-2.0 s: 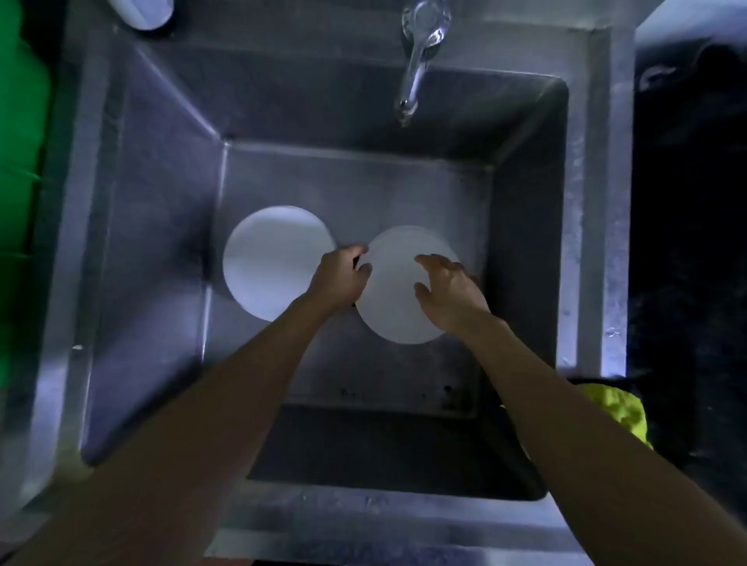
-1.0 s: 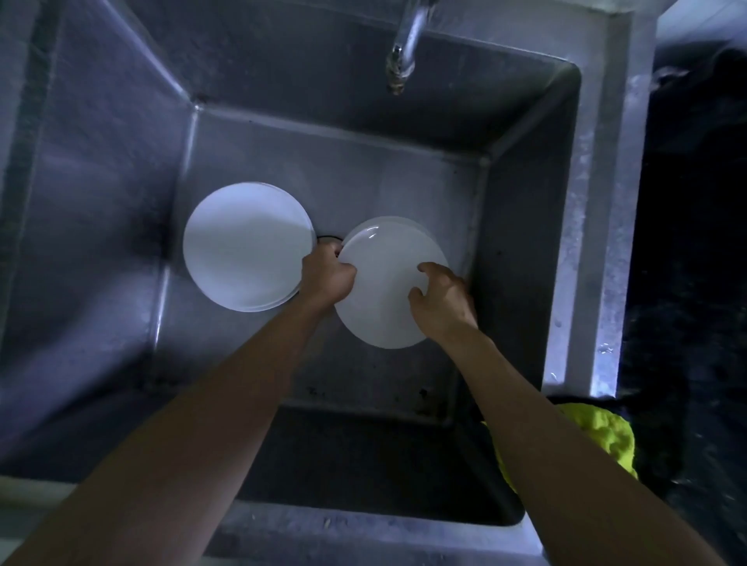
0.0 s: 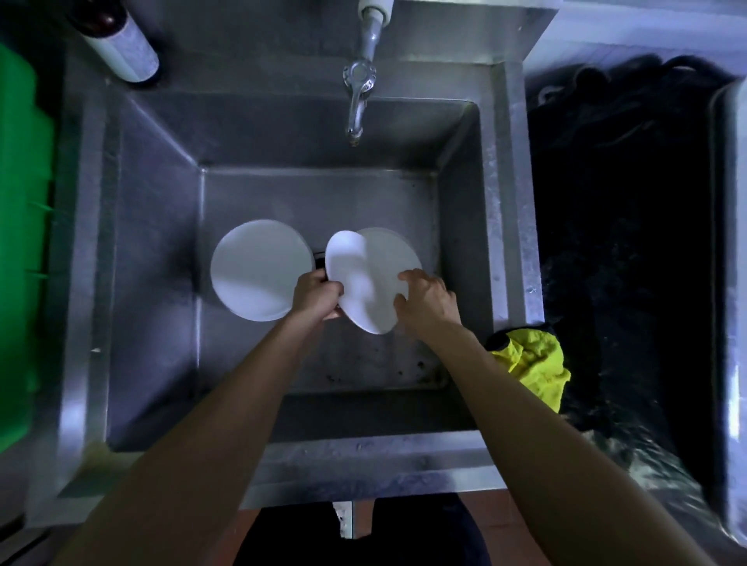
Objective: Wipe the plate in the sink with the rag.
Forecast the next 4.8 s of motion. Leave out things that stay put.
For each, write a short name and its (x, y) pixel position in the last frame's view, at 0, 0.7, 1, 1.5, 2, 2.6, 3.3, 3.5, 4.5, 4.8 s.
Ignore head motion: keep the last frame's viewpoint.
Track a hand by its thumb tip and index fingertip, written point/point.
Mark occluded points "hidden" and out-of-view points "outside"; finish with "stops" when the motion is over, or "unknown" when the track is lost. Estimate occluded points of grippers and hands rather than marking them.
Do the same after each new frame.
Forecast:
white round plate: (363, 281) (398, 281) (415, 285) (412, 279) (410, 275) (445, 300) (412, 291) (395, 271) (398, 289) (425, 297)
yellow and black rag: (532, 364) (532, 364) (513, 363) (498, 331) (405, 287) (397, 249) (430, 236) (423, 263) (427, 247) (387, 243)
left hand: (338, 294)/(349, 278) (349, 295)/(359, 270) (362, 299)/(370, 269) (360, 296)/(369, 271) (356, 314)/(368, 285) (375, 330)/(385, 306) (361, 327)/(366, 296) (356, 316)/(355, 279) (354, 320)/(358, 291) (370, 326)/(372, 300)
right hand: (400, 295)/(400, 275) (490, 357)/(507, 325) (482, 375)/(518, 340) (503, 353)/(514, 312) (421, 309)/(414, 267) (385, 273)/(382, 221) (429, 247)/(436, 203) (427, 285)/(432, 241) (430, 261)/(432, 220) (377, 266)/(372, 214)

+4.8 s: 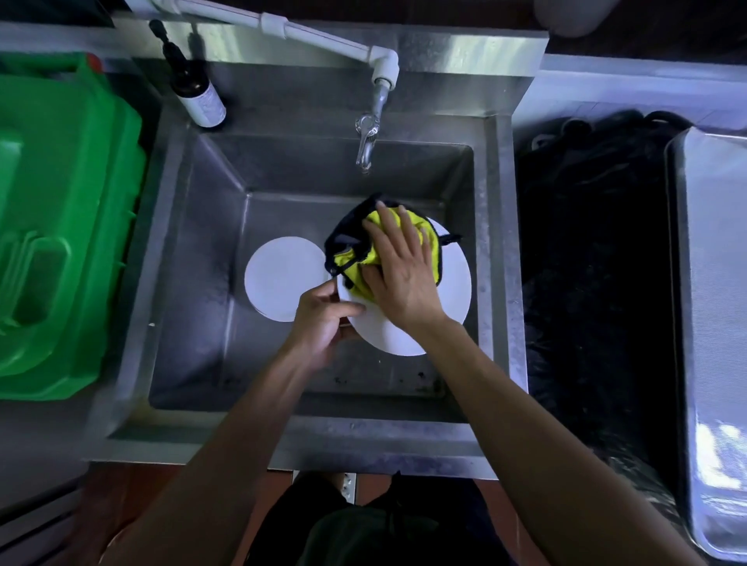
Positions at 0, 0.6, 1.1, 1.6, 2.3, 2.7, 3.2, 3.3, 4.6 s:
white round plate: (405, 287) (390, 289) (368, 249) (373, 236) (366, 275) (365, 296) (355, 278) (361, 270) (340, 243)
yellow and black rag: (381, 246) (389, 232) (410, 244) (382, 280) (422, 271) (396, 262) (394, 264) (401, 262) (357, 268)
left hand: (363, 312)/(368, 293) (352, 310)/(356, 284) (341, 283)/(340, 263) (345, 288)/(343, 259) (328, 299)/(335, 281) (321, 291)/(336, 280) (322, 266)/(340, 259) (302, 264)/(315, 251) (322, 261)/(324, 248)
right hand: (372, 263)/(371, 224) (378, 240)/(384, 206) (404, 256)/(425, 230) (368, 292)/(392, 266) (424, 272)/(440, 241) (410, 269)/(397, 230) (410, 274)/(401, 242) (423, 276)/(411, 242) (353, 285)/(364, 241)

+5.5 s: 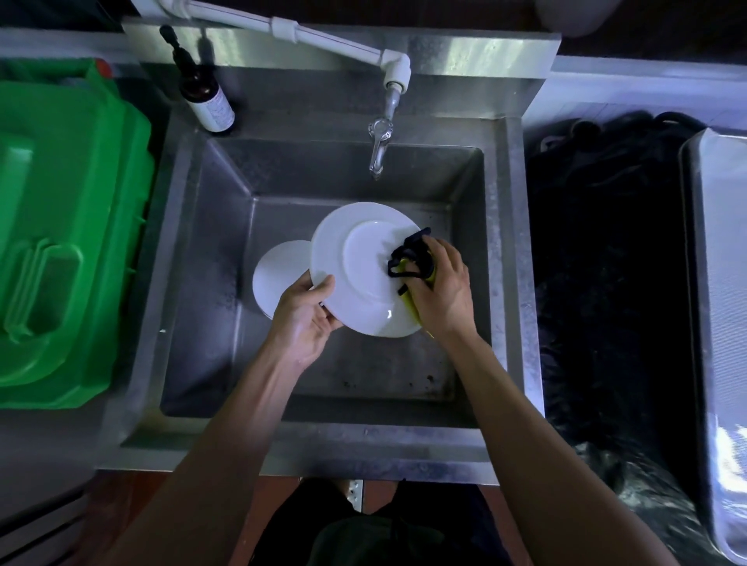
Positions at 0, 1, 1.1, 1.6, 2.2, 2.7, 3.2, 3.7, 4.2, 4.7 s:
white round plate: (370, 268) (386, 301) (384, 299) (368, 277) (358, 242) (349, 257) (373, 283) (375, 303) (365, 302) (405, 256)
yellow and black rag: (413, 267) (378, 252) (375, 247) (399, 264) (372, 280) (392, 284) (417, 261) (370, 254) (362, 278) (447, 277)
left hand: (337, 279)/(342, 264) (351, 299)/(361, 284) (354, 296)/(362, 283) (339, 290)/(344, 270) (332, 268)/(341, 255) (321, 276)/(320, 261) (335, 298)/(343, 278) (351, 307)/(358, 291) (350, 306)/(358, 293) (379, 266)/(365, 273)
right hand: (410, 279)/(425, 240) (367, 282)/(347, 246) (369, 273)/(353, 234) (406, 276)/(402, 236) (360, 308)/(360, 261) (397, 309)/(397, 264) (419, 268)/(415, 230) (379, 277)/(363, 233) (375, 297)/(362, 258) (459, 291)/(448, 248)

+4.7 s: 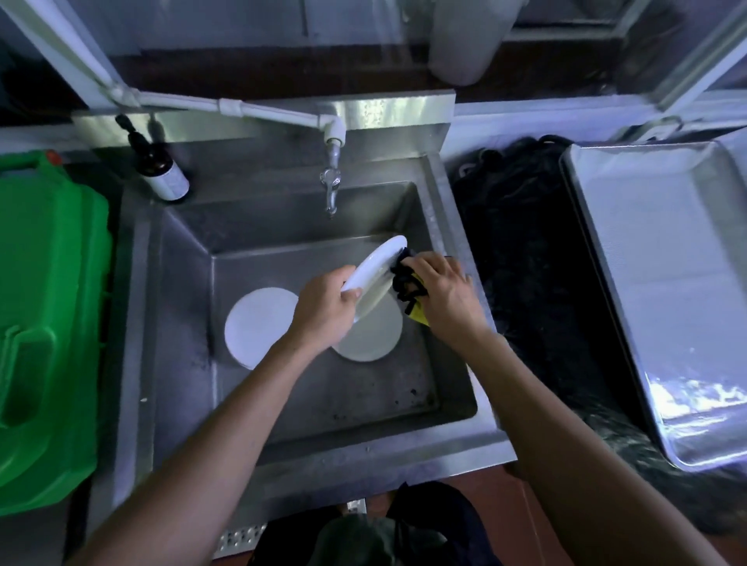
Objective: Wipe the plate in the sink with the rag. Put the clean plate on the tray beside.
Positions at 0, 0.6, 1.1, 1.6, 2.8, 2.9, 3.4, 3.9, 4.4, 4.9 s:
white round plate: (372, 277) (495, 215) (665, 204) (667, 209) (662, 215) (662, 215) (662, 215) hidden hidden hidden
yellow and black rag: (411, 287) (571, 281) (710, 280) (734, 289) (702, 261) (663, 256) (436, 281) (371, 300) (368, 301) (377, 308)
left hand: (353, 288)/(343, 296) (474, 238)/(491, 234) (651, 221)/(678, 221) (645, 231)/(674, 228) (620, 259)/(618, 249) (586, 258)/(583, 254) (386, 285)/(389, 280) (321, 311)/(325, 313) (334, 323)/(328, 314) (331, 331)/(325, 324)
right hand: (423, 297)/(406, 263) (587, 293)/(570, 243) (722, 304)/(718, 258) (740, 308)/(740, 269) (717, 282)/(707, 241) (680, 274)/(667, 232) (455, 291)/(433, 258) (387, 310)/(364, 285) (379, 310)/(363, 289) (380, 320)/(371, 296)

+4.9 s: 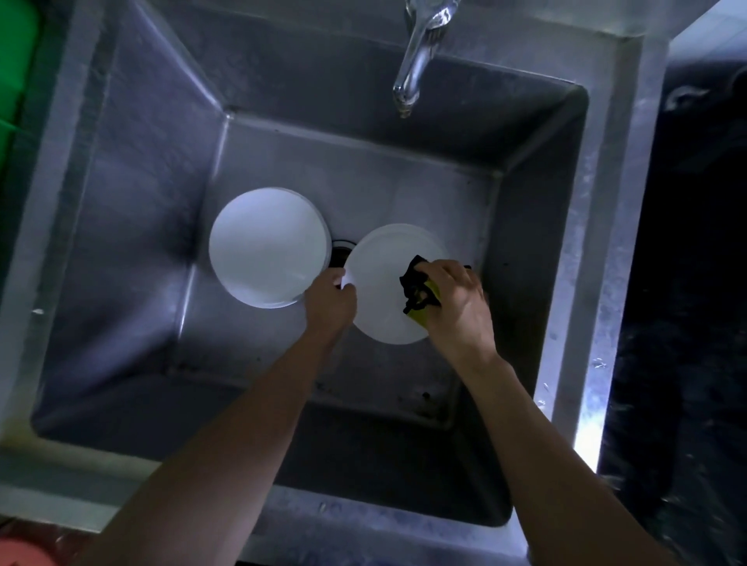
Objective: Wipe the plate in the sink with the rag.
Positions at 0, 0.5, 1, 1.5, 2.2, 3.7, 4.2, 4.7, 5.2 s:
white round plate: (399, 284) (399, 284) (397, 288) (391, 301) (407, 295) (392, 264) (404, 247) (395, 268) (431, 320)
yellow and black rag: (421, 289) (421, 297) (423, 301) (419, 318) (402, 300) (456, 251) (398, 318) (460, 281) (452, 235)
left hand: (346, 287)/(344, 272) (355, 287)/(343, 271) (358, 292)/(349, 282) (352, 308)/(364, 293) (350, 321)/(364, 295) (322, 317)/(335, 284) (336, 301)/(348, 275) (334, 308)/(343, 277) (359, 346)/(372, 297)
right hand: (420, 308)/(421, 267) (432, 310)/(421, 276) (435, 317)/(426, 278) (429, 341)/(420, 295) (389, 346)/(393, 274) (428, 271)/(450, 210) (357, 330)/(383, 275) (437, 303)/(458, 249) (417, 241)/(427, 176)

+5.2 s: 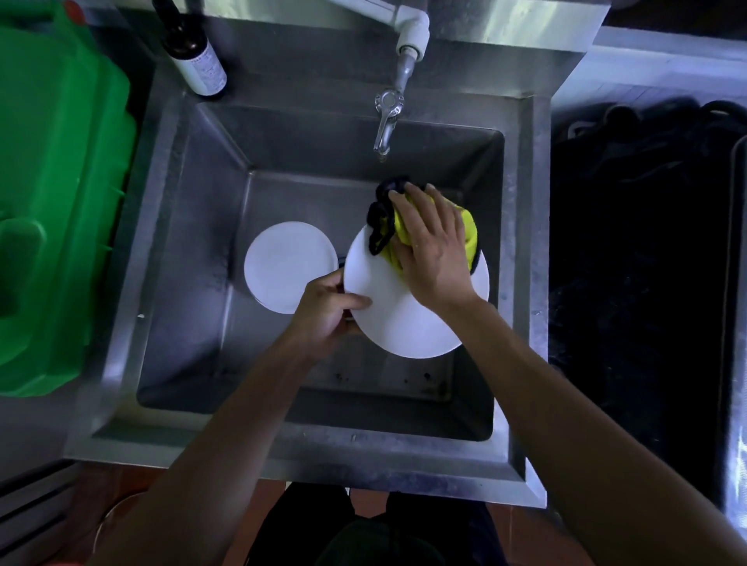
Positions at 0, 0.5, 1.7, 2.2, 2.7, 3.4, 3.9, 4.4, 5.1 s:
white round plate: (414, 287) (410, 282) (383, 239) (379, 248) (374, 269) (377, 297) (378, 291) (380, 276) (365, 262)
yellow and black rag: (419, 228) (373, 253) (386, 280) (402, 288) (429, 270) (407, 262) (404, 267) (418, 265) (403, 295)
left hand: (369, 303)/(374, 276) (355, 310)/(365, 291) (347, 269)/(350, 253) (338, 275)/(341, 258) (332, 287)/(339, 269) (344, 283)/(358, 277) (358, 275)/(370, 275) (322, 275)/(339, 286) (353, 269)/(349, 260)
right hand: (398, 233)/(399, 194) (359, 272)/(349, 234) (365, 293)/(377, 260) (392, 302)/(406, 268) (423, 270)/(453, 237) (410, 270)/(408, 232) (423, 277)/(410, 247) (445, 276)/(427, 249) (420, 310)/(405, 274)

